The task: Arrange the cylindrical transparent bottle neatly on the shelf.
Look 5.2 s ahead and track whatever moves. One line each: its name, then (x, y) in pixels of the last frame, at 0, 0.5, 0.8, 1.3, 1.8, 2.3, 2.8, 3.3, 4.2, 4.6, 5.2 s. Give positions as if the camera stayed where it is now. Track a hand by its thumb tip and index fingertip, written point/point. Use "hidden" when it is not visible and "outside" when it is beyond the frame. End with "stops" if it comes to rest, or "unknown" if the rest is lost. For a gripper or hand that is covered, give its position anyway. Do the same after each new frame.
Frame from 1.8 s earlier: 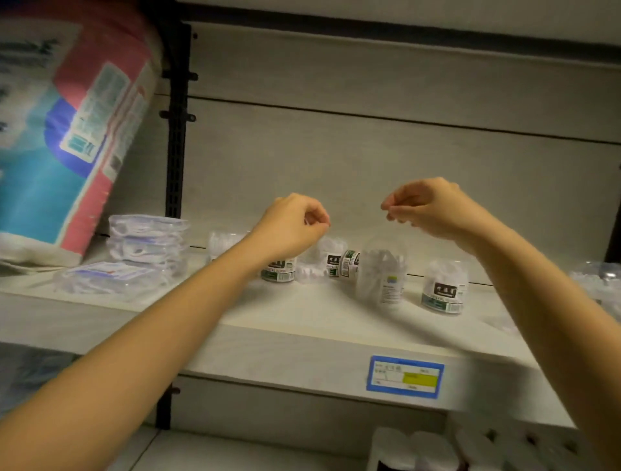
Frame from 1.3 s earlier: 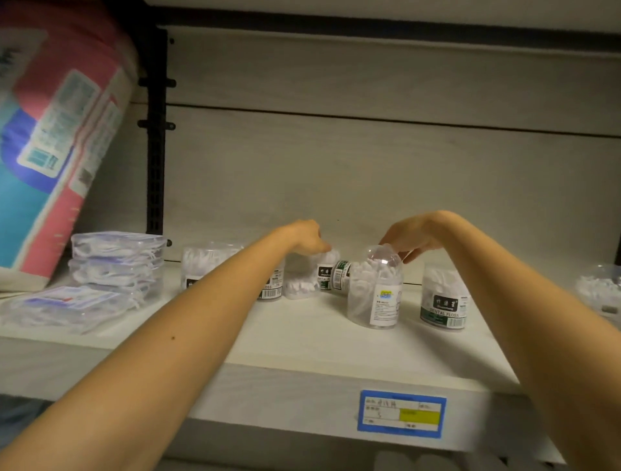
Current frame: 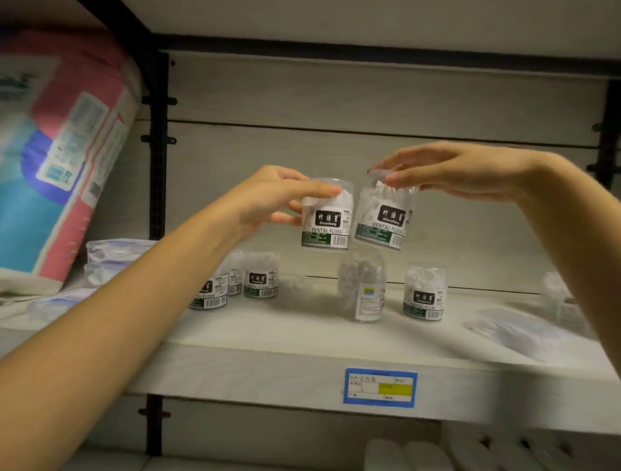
dental floss jar with black and green label: (327, 214) (292, 234) (197, 237) (191, 292) stops
dental floss jar with black and green label: (385, 211) (356, 237) (247, 244) (252, 291) (246, 282) (248, 280) stops
clear domed bottle with white cat label: (362, 286) (362, 286) (362, 286) (362, 286) (362, 286) (362, 286) (362, 286) (385, 274) outside outside outside
left hand: (339, 194)/(328, 196) (303, 205)/(293, 194) (200, 208)/(196, 185) (193, 272)/(198, 244) (189, 277)/(197, 250) (293, 251)/(303, 251) (358, 278)/(360, 265) (387, 250)/(374, 253) outside outside outside
right hand: (392, 185)/(366, 175) (353, 203)/(327, 178) (247, 211)/(234, 183) (244, 270)/(244, 252) (232, 262)/(243, 246) (366, 238)/(360, 230) (375, 265)/(359, 242) (393, 237)/(383, 228) outside outside outside

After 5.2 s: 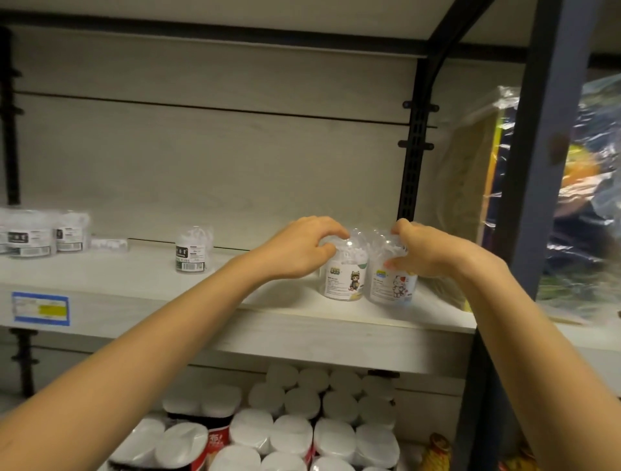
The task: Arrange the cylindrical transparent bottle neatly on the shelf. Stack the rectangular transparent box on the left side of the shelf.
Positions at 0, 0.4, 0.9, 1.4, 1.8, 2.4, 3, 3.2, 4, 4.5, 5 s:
rectangular clear floss box: (233, 281) (233, 281) (230, 277) (116, 252) (75, 249) outside outside outside stops
left hand: (332, 242)/(348, 231) (226, 239)/(238, 244) (115, 253)/(118, 260) (69, 276)/(102, 210) (35, 285)/(64, 217) outside outside outside outside (20, 235)/(37, 240) (22, 236)/(34, 240)
right hand: (384, 264)/(393, 234) (291, 232)/(293, 237) (200, 276)/(244, 260) (95, 218)/(94, 251) (52, 280)/(76, 218) outside outside outside (18, 224)/(16, 230) (81, 243)/(120, 228) (97, 244)/(125, 238)

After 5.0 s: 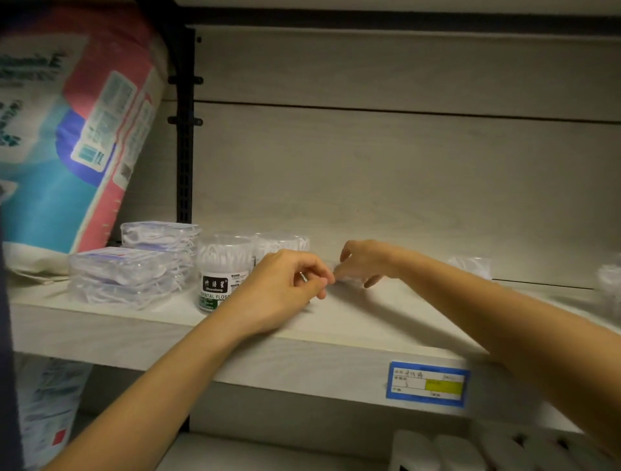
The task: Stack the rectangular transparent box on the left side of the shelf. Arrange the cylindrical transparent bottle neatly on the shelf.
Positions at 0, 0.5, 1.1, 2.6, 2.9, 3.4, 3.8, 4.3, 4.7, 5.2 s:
dental floss jar with black and green label: (470, 271) (470, 271) (470, 271) (470, 271) (470, 271) (470, 271) (470, 271) (470, 271) (475, 269) (556, 325)
rectangular clear floss box: (343, 273) (394, 269) (392, 277) (112, 213) (135, 235) (134, 240) stops
left hand: (326, 277)/(339, 281) (372, 314)/(369, 226) (400, 343)/(363, 268) (61, 215)/(88, 173) (87, 231)/(107, 201) (63, 218)/(67, 165) (339, 280)/(368, 294) (441, 273)/(441, 253) (459, 241)/(467, 251) (586, 288)/(521, 290)
right hand: (333, 275)/(343, 265) (414, 244)/(378, 279) (415, 285)/(391, 271) (81, 227)/(125, 198) (103, 238)/(143, 211) (123, 235)/(144, 211) (386, 309)/(397, 307) (481, 261)/(474, 256) (500, 252)/(486, 248) outside/(547, 288)

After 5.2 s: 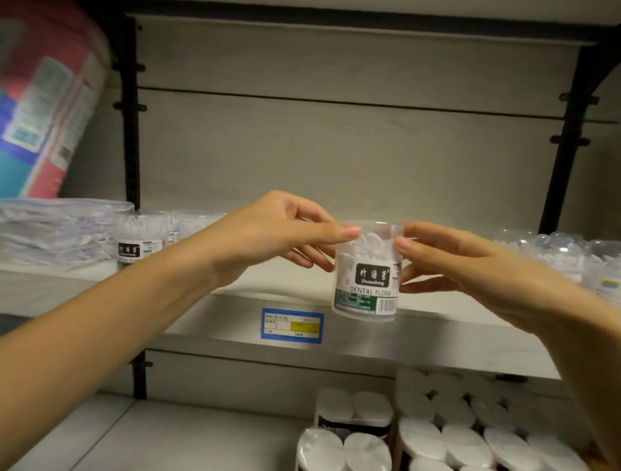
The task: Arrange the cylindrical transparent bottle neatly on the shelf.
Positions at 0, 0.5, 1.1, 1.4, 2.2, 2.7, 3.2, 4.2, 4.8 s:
dental floss jar with black and green label: (141, 240) (141, 240) (141, 240) (141, 240) (161, 230) (288, 258) (310, 266) (311, 241) (311, 241)
dental floss jar with black and green label: (368, 271) (197, 194) (176, 248) (167, 248) (206, 231) (335, 258) (358, 272) (346, 248) (346, 248)
left hand: (360, 236)/(352, 246) (181, 167)/(194, 166) (148, 225)/(169, 211) (138, 206)/(155, 194) (173, 198)/(165, 200) (309, 229)/(287, 221) (319, 244)/(324, 219) (308, 229)/(308, 209) (159, 200)/(164, 201)
right hand: (403, 250)/(367, 244) (183, 170)/(213, 145) (172, 233)/(190, 218) (149, 225)/(191, 195) (189, 212)/(210, 187) (324, 245)/(328, 214) (367, 246)/(358, 217) (350, 228)/(349, 206) (199, 227)/(206, 220)

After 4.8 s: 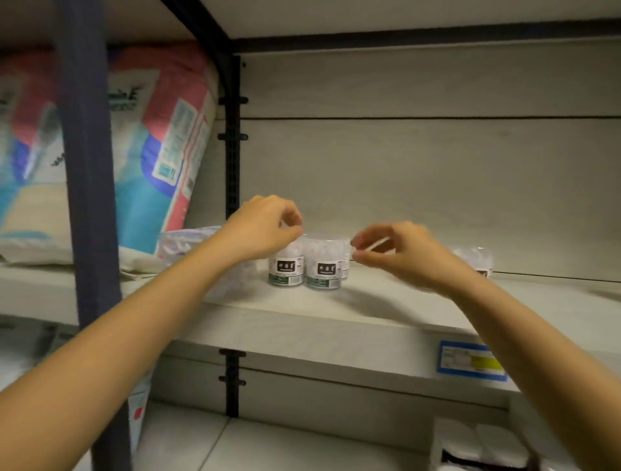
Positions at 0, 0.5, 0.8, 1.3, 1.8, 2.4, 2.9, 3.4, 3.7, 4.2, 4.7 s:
dental floss jar with black and green label: (324, 264) (324, 264) (324, 261) (474, 249) (514, 287) (491, 281) stops
dental floss jar with black and green label: (286, 263) (285, 263) (284, 261) (409, 246) (464, 286) (451, 280) (447, 274) (447, 274) (447, 274) (447, 274) hidden
dental floss jar with black and green label: hidden hidden hidden (300, 256) (300, 256) (300, 256) (300, 256) (300, 256) (300, 257) (378, 240) (480, 277)
dental floss jar with black and green label: (344, 259) (344, 259) (344, 259) (344, 259) (344, 259) (344, 259) (344, 259) (344, 259) (331, 257) (439, 242) (566, 285)
left hand: (303, 228)/(301, 227) (302, 241)/(282, 236) (303, 238)/(286, 232) (453, 207)/(414, 211) (501, 258)/(455, 243) (461, 265)/(455, 246) (366, 220)/(363, 224) (313, 221)/(304, 211) (312, 238)/(298, 242) (406, 205)/(382, 221) (519, 246)/(454, 217)
right hand: (349, 254)/(348, 246) (313, 247)/(327, 232) (312, 243)/(323, 222) (479, 221)/(451, 205) (513, 265)/(504, 247) (506, 262)/(497, 253) (456, 245)/(449, 243) (321, 236)/(335, 213) (322, 246)/(333, 229) (427, 218)/(414, 199) (557, 262)/(541, 228)

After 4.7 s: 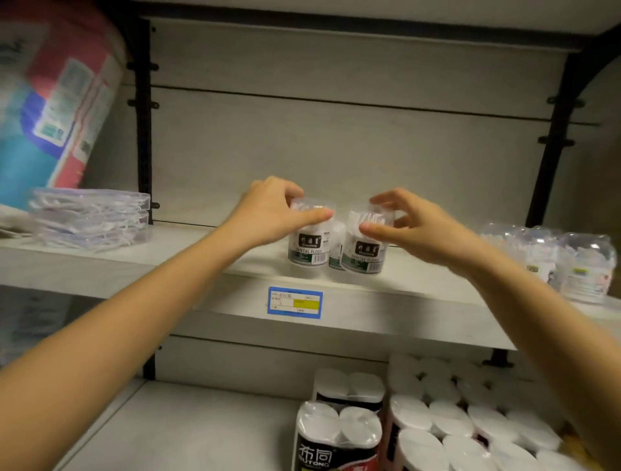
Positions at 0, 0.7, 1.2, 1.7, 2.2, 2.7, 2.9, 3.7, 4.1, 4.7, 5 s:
dental floss jar with black and green label: (310, 236) (310, 250) (317, 251) (324, 252) stops
dental floss jar with black and green label: (366, 242) (353, 254) stops
clear domed bottle with white cat label: (586, 268) (586, 268) (586, 268) (586, 268) (580, 268) outside (613, 243) (453, 258) (442, 254) (427, 254) (427, 254)
clear domed bottle with green cartoon label: (535, 256) (535, 256) (535, 256) (535, 256) (539, 263) (583, 248) (570, 242) (403, 253) (397, 249) (405, 235) (405, 235)
left hand: (335, 209)/(305, 187) (314, 234)/(319, 214) (368, 248)/(363, 253) (535, 229)/(521, 204) (561, 248)/(523, 225) (603, 226)/(560, 220) (590, 222)/(548, 208) (420, 235)/(403, 214) (404, 238)/(409, 212) (434, 196)/(422, 185) (544, 218)/(531, 223)
right hand: (359, 223)/(367, 198) (360, 243)/(359, 220) (411, 253)/(406, 249) (606, 215)/(606, 187) (574, 255)/(568, 231) outside/(599, 206) outside/(584, 194) (445, 239)/(445, 216) (444, 237)/(439, 217) (487, 203)/(481, 191) (604, 203)/(594, 201)

